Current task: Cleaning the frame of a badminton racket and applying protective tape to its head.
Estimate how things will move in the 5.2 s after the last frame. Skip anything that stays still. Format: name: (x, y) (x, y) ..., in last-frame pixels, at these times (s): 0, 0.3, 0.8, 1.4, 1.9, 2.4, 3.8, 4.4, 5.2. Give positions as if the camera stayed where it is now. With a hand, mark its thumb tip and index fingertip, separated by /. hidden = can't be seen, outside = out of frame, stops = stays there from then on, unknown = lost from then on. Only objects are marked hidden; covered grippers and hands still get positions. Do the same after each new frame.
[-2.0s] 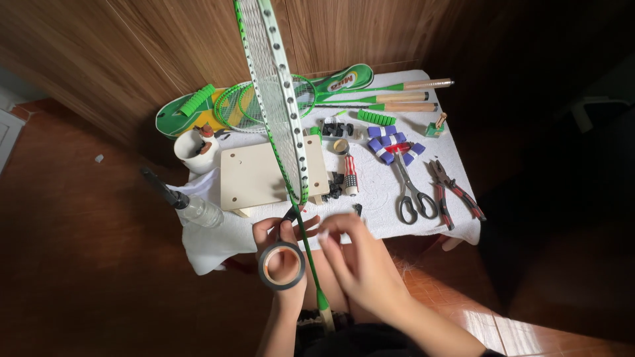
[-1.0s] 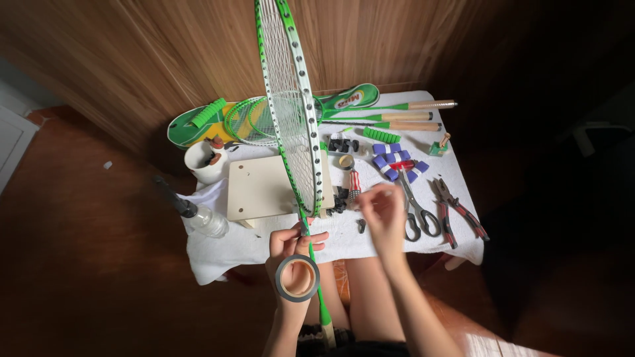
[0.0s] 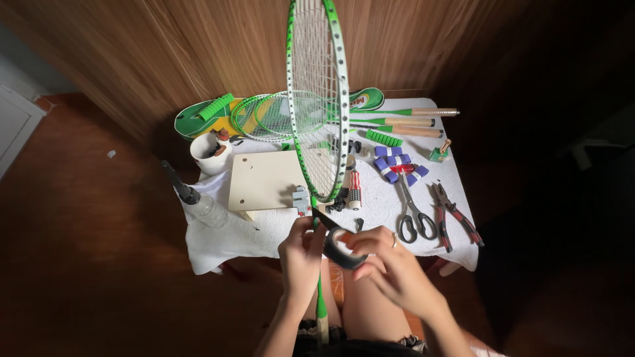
green and white badminton racket: (314, 199) (322, 210) (305, 202) (302, 199) (301, 197) (310, 194) (312, 202) (316, 171) (316, 168)
roll of black tape: (345, 248) (367, 232) (370, 224) (369, 241) (356, 240) (364, 250) (364, 235) (365, 218) (354, 201)
left hand: (325, 229)/(314, 219) (326, 230)/(332, 234) (308, 231)/(316, 242) (315, 238)/(313, 245) (300, 232)/(312, 244) (314, 232)/(321, 234) (308, 232)/(320, 239) (320, 214)/(326, 217) (309, 201)/(321, 211)
right hand: (353, 274)/(357, 251) (377, 251)/(375, 229) (379, 239)/(375, 222) (377, 260)/(379, 248) (364, 258)/(366, 242) (367, 275)/(371, 253) (374, 249)/(373, 234) (373, 234)/(374, 220) (358, 216)/(361, 201)

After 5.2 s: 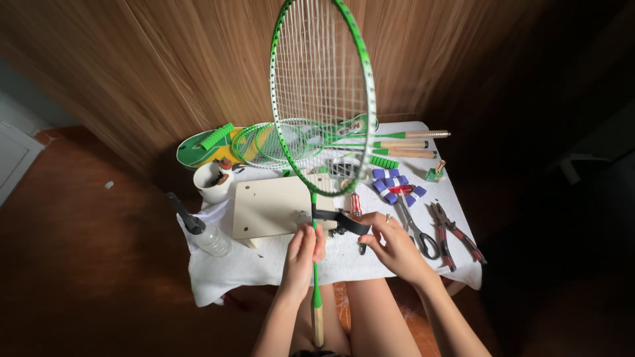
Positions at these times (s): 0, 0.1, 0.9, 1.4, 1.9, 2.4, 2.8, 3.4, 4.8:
green and white badminton racket: (314, 192) (314, 195) (317, 190) (315, 186) (318, 186) (324, 183) (323, 185) (315, 182) (308, 199)
roll of black tape: (352, 224) (350, 224) (356, 228) (354, 228) (352, 229) (350, 239) (320, 252) (319, 254) (369, 238)
left hand: (308, 225)/(321, 235) (310, 229)/(322, 238) (314, 228)/(330, 238) (319, 228)/(326, 234) (314, 225)/(328, 238) (326, 229)/(335, 234) (324, 234)/(333, 225) (319, 225)/(328, 220) (304, 226)/(315, 255)
right hand: (357, 239)/(359, 224) (356, 239)/(357, 225) (360, 243)/(361, 228) (358, 245)/(358, 228) (355, 245)/(356, 227) (347, 263)/(349, 240) (309, 278)/(317, 256) (309, 275)/(319, 257) (368, 254)/(369, 242)

